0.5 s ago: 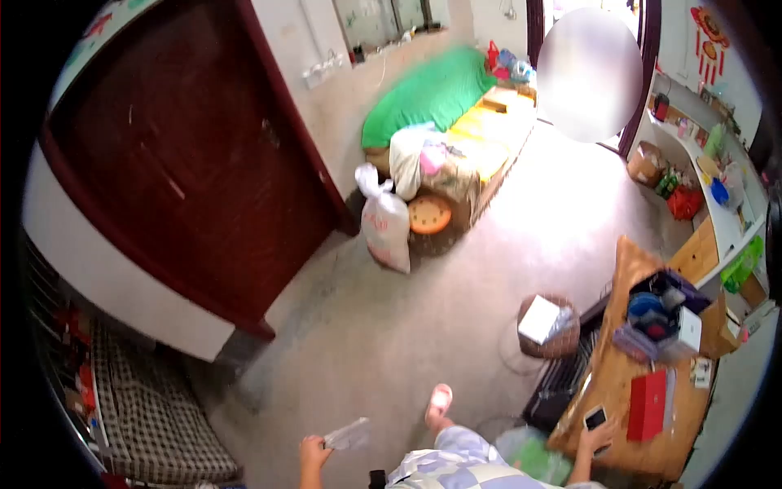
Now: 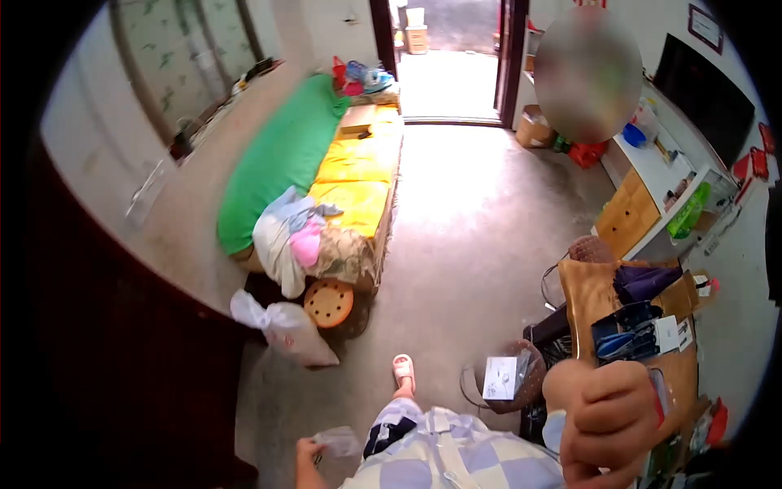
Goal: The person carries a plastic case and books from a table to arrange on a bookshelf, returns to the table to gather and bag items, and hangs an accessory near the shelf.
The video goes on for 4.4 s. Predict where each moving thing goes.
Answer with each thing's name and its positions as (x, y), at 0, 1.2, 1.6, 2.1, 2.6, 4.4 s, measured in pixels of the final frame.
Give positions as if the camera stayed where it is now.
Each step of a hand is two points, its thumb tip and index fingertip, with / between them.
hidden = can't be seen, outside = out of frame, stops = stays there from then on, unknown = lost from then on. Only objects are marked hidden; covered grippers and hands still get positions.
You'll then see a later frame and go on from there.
clear plastic wrapper: (337, 441) hidden (510, 104) (423, 173) (331, 310) outside
left hand: (326, 447)/(318, 446) (426, 114)/(423, 114) (502, 103)/(506, 105) (427, 167)/(426, 174) (335, 303)/(323, 315) outside
right hand: (563, 468)/(555, 474) (463, 87)/(467, 84) (497, 100)/(506, 100) (421, 172)/(420, 175) (323, 305)/(321, 311) unknown

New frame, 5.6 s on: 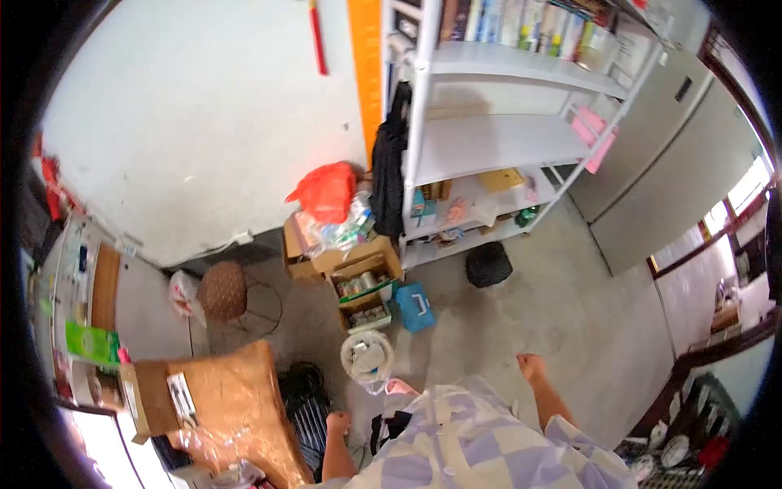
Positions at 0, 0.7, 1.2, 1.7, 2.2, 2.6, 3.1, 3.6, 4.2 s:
black backpack: (390, 165) (390, 165) (390, 165) (390, 165) (398, 160) (388, 164) (317, 170) (351, 334) (367, 326)
coiled pink cord: (456, 210) (456, 210) (459, 226) (462, 246) (466, 269) (479, 246) (442, 210) (365, 132) (377, 86)
left hand: (349, 413)/(347, 414) (397, 390)/(392, 394) unknown
right hand: (516, 360)/(520, 360) (478, 243)/(479, 243) unknown

